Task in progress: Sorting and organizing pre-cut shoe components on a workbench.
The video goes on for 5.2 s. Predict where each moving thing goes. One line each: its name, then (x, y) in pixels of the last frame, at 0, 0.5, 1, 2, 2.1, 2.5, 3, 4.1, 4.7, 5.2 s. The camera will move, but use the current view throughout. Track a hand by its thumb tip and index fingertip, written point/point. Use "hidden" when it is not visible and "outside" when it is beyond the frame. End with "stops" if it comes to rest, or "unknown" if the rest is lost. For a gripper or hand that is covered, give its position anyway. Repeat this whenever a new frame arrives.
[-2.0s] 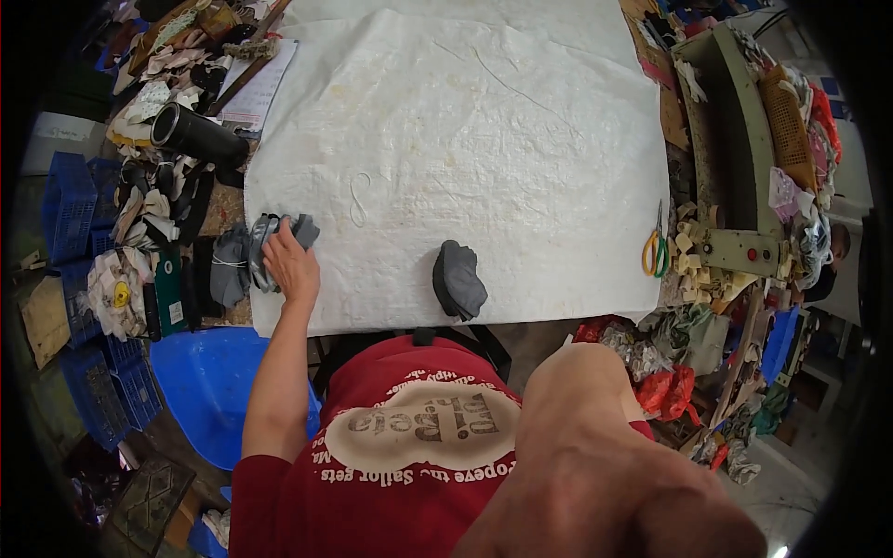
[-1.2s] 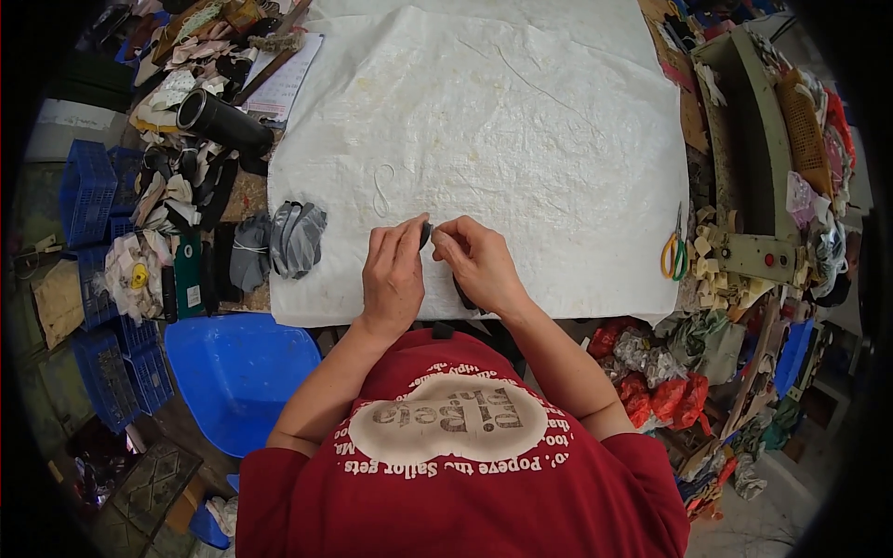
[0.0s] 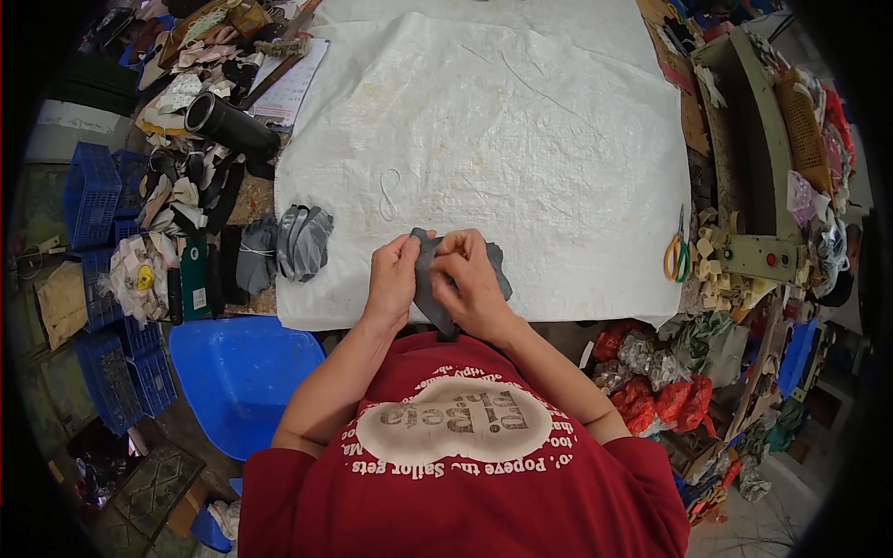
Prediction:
gray shoe piece: (430, 279) (398, 222) (492, 269) (479, 261) (479, 261) (479, 261) (479, 261) (479, 261) hidden hidden
gray shoe piece: hidden hidden hidden (345, 227) (371, 227) (430, 236) (443, 244) (409, 226) (486, 275) (481, 267)
left hand: (416, 239)/(434, 235) (366, 192)/(387, 186) (476, 247)/(492, 246) (350, 244)/(339, 237) (377, 248)/(367, 241) (422, 263)/(428, 226) (430, 272)/(440, 235) (387, 211)/(412, 201) (483, 267)/(483, 255) (314, 248)/(288, 229)
right hand: (439, 276)/(438, 269) (539, 365)/(541, 359) (494, 285)/(500, 279) (497, 268)/(504, 257) (481, 262)/(481, 253) (435, 257)/(432, 257) (441, 263)/(443, 269) (543, 336)/(545, 334) (492, 279)/(495, 267) (503, 268)/(516, 249)

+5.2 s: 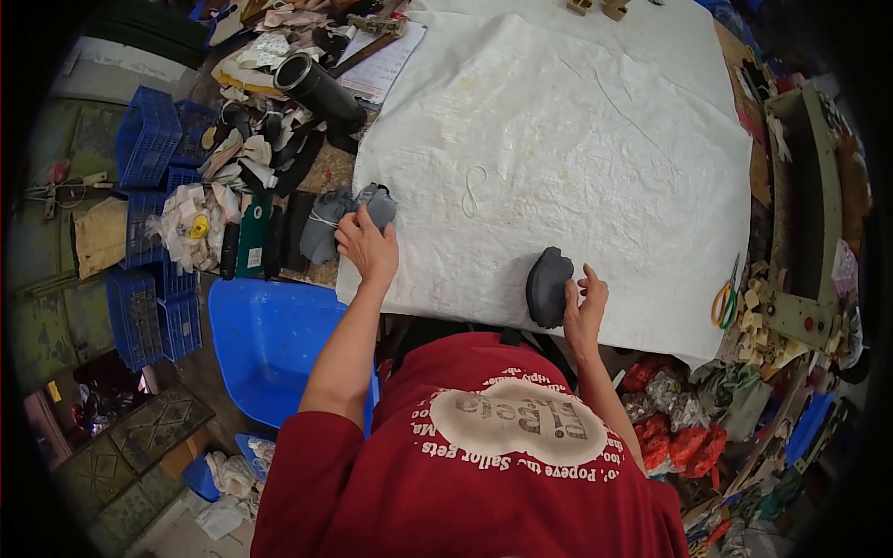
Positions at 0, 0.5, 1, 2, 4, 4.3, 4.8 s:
gray shoe piece: (377, 209) (408, 216) (518, 260) (523, 271) (520, 275) (551, 287) (557, 281)
left hand: (386, 229)/(363, 205) (412, 231)/(406, 206) (492, 276)/(515, 239) (501, 285)/(527, 253) (503, 235)/(520, 235) (544, 262)/(546, 260) (389, 227)/(370, 208)
right hand: (569, 285)/(584, 268) (576, 276)/(579, 265) (521, 264)/(517, 263) (533, 274)/(529, 280) (606, 381)/(610, 365) (576, 306)/(580, 294) (586, 291)/(593, 280)

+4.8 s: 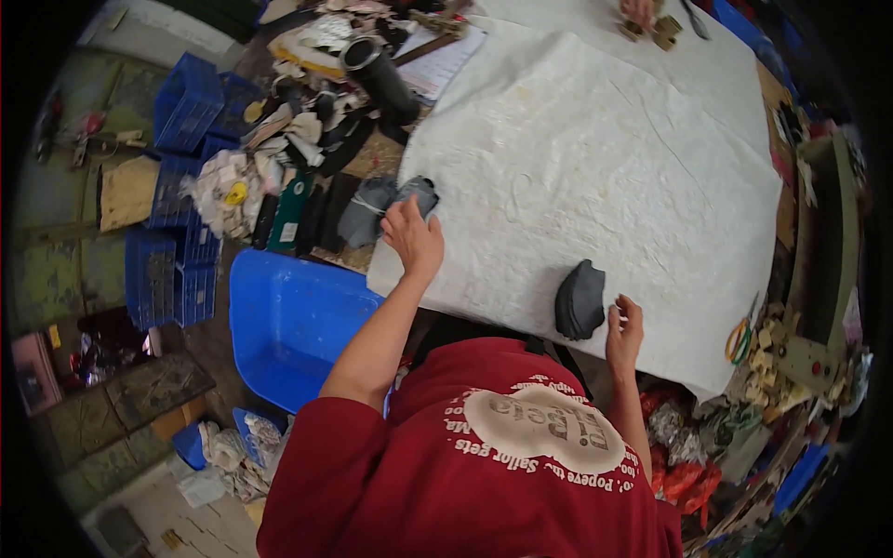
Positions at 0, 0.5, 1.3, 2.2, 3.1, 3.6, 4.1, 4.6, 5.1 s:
gray shoe piece: (417, 198) (409, 202) (421, 204) (421, 190) (579, 258) (582, 266) (612, 298) stops
left hand: (430, 220)/(414, 198) (413, 218)/(392, 199) (422, 217)/(407, 190) (429, 216)/(423, 202) (543, 283)/(550, 266) (532, 237)/(548, 243) (574, 286)/(576, 275) (508, 243)/(503, 217) (409, 209)/(387, 187)
right hand: (612, 308)/(620, 299) (607, 301)/(613, 290) (619, 294)/(623, 283) (618, 290)/(622, 279) (555, 268)/(550, 272) (553, 308)/(559, 307) (606, 394)/(615, 380) (635, 325)/(635, 312) (735, 515)/(721, 508)

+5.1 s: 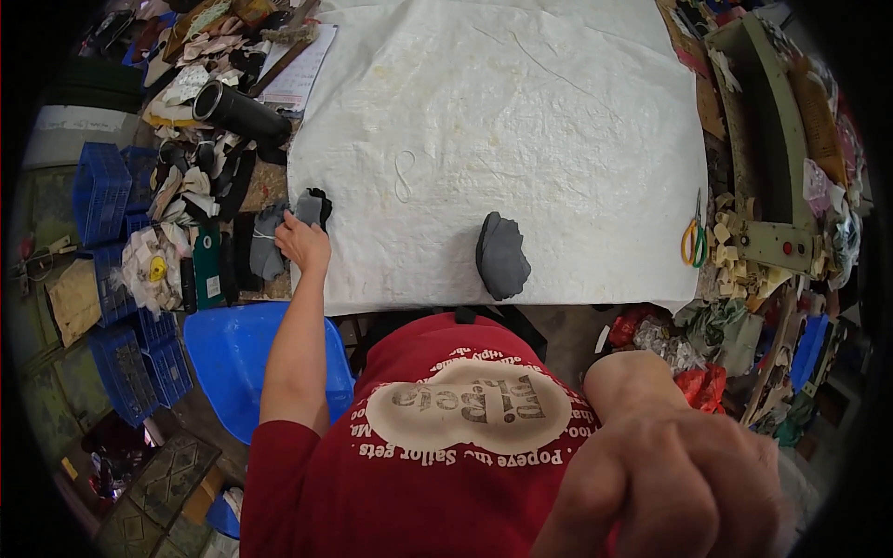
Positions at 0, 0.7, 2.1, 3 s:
gray shoe piece: (308, 211) (328, 221) (456, 232) (446, 248)
left hand: (312, 226)/(285, 213) (335, 221)/(322, 218) (435, 254)/(451, 214) (426, 215)/(450, 218)
right hand: (700, 490)/(671, 491) (511, 260)/(491, 244) (462, 239)/(466, 245) (473, 277)/(466, 267)

